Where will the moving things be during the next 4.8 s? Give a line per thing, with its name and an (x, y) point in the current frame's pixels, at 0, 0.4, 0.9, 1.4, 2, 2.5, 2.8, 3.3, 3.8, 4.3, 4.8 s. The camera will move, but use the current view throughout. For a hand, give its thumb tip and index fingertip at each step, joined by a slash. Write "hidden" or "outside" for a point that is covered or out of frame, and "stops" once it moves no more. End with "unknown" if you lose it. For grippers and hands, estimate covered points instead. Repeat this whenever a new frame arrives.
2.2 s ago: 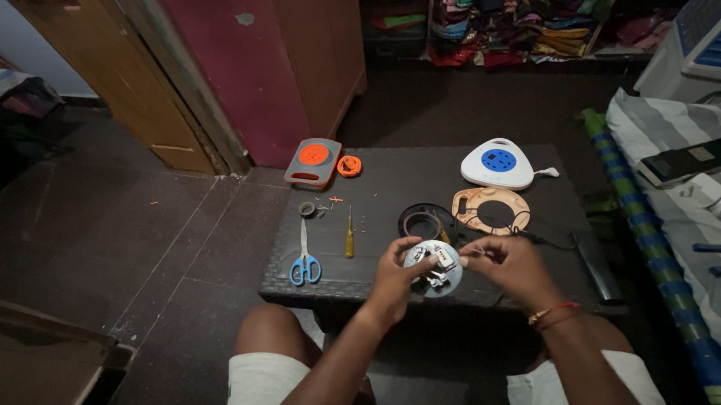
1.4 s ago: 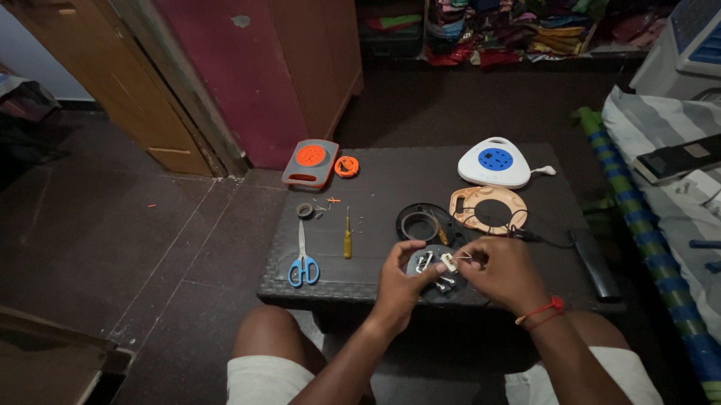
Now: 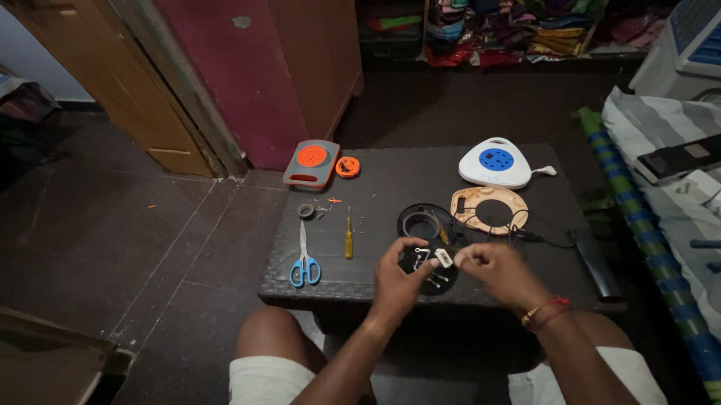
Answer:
round black socket plate with white switch: (431, 269) (440, 273) (436, 274) (439, 281) (432, 292) (432, 284) (435, 279) (439, 290) (441, 309) stops
left hand: (438, 263)/(427, 246) (447, 271)/(439, 253) (438, 267)/(431, 251) (441, 267)/(440, 255) (447, 267)/(445, 261) (454, 272)/(451, 260) (456, 273)/(451, 264) (447, 263)/(444, 261) (450, 263)/(453, 276) (450, 261)/(451, 282) (448, 259)/(450, 284)
right hand: (462, 264)/(460, 268) (466, 251)/(466, 249) (463, 254)/(461, 254) (464, 252)/(458, 258) (457, 257)/(451, 263) (457, 260)/(459, 269) stops

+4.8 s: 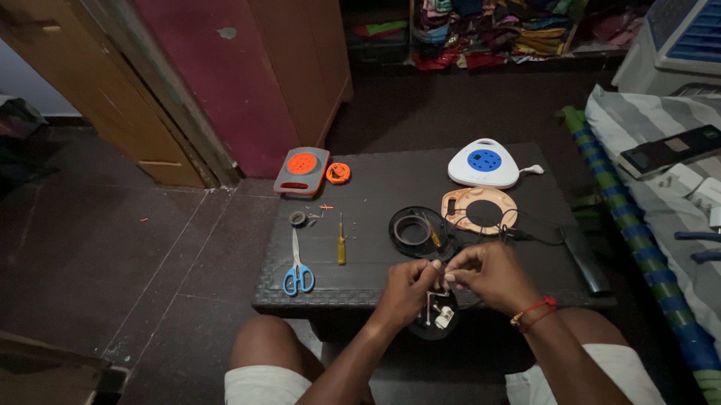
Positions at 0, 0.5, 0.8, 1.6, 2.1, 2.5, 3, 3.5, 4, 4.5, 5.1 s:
round black socket plate with white switch: (434, 313) (434, 313) (427, 300) (432, 304) (433, 314) (425, 308) (426, 307) (427, 307) (428, 315) (417, 278) (421, 265)
left hand: (438, 262)/(441, 287) (433, 259)/(433, 289) (434, 263)/(428, 251) (438, 267)/(438, 264) (437, 265)/(441, 280) (435, 269)/(437, 247) (434, 274)/(444, 268) (437, 269)/(436, 273) (437, 265)/(438, 280) (415, 254)/(407, 246) (418, 261)/(412, 250)
right hand: (449, 275)/(448, 273) (451, 278)/(451, 275) (455, 260)/(455, 258) (450, 273)/(451, 271) (453, 273)/(451, 269) (451, 278)/(452, 277) (452, 276)/(452, 285) (454, 276)/(452, 278) (453, 278)/(453, 280) (453, 273)/(450, 268) (451, 268)/(451, 268)

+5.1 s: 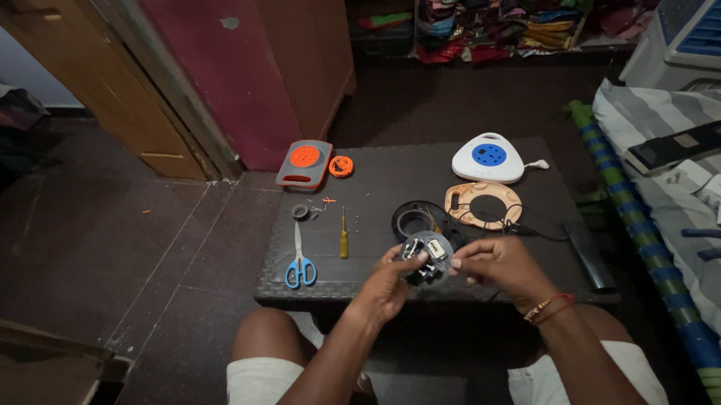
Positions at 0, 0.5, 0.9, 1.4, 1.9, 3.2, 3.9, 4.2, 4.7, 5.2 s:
right hand: (456, 263)/(456, 262) (457, 262)/(456, 262) (460, 264)/(461, 266) (462, 262)/(463, 262) (460, 265)/(461, 265) (457, 261)/(461, 261) (452, 268)/(452, 265) (457, 271)/(443, 256) stops

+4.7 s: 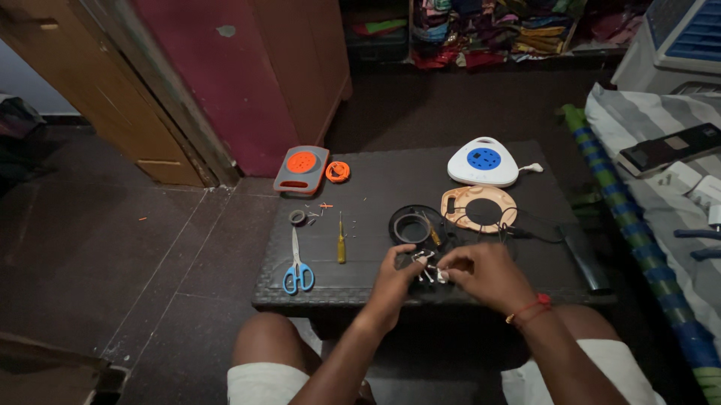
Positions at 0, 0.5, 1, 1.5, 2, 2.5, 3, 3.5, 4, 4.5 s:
round black socket plate with white switch: (428, 271) (427, 271) (428, 271) (429, 267) (449, 265) (433, 281) (440, 284) (431, 277) (429, 272) (427, 259)
left hand: (423, 261)/(416, 247) (422, 257)/(412, 248) (425, 258)/(416, 245) (432, 261)/(418, 239) (449, 296)/(440, 276) (411, 245)/(458, 278) (385, 235)/(395, 235) (409, 245)/(454, 281) (414, 257)/(419, 251) (397, 248)/(399, 248)
right hand: (448, 274)/(441, 265) (448, 275)/(441, 263) (454, 269)/(447, 262) (450, 264)/(453, 262) (464, 256)/(461, 256) (447, 269)/(444, 268) (449, 273)/(450, 269) (446, 267)/(444, 265) (444, 270)/(442, 266) (449, 257)/(446, 256)

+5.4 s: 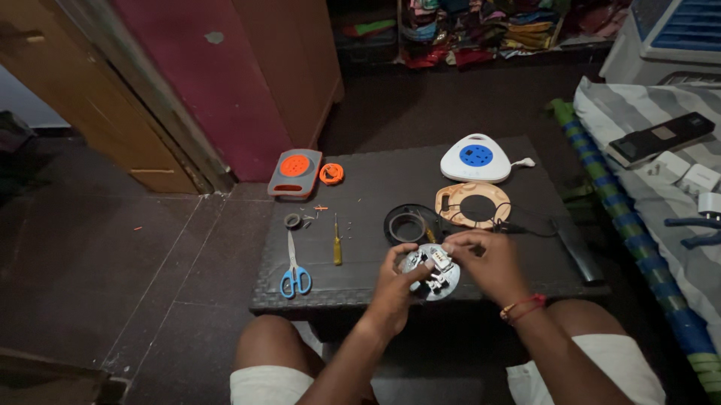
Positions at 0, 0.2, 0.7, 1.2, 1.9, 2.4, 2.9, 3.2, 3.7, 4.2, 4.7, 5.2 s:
round black socket plate with white switch: (430, 272) (422, 268) (415, 257) (418, 262) stops
left hand: (431, 264)/(417, 246) (422, 259)/(405, 241) (418, 256)/(399, 233) (423, 261)/(409, 235) stops
right hand: (446, 248)/(446, 244) (443, 251)/(443, 249) (441, 255)/(436, 250) (457, 238)/(449, 235) (448, 256)/(445, 253) (446, 260)/(446, 258) (445, 261)/(444, 259) (442, 259)/(444, 256) (444, 267)/(439, 260) (443, 266)/(438, 255) (447, 261)/(443, 254) (448, 262)/(445, 258)

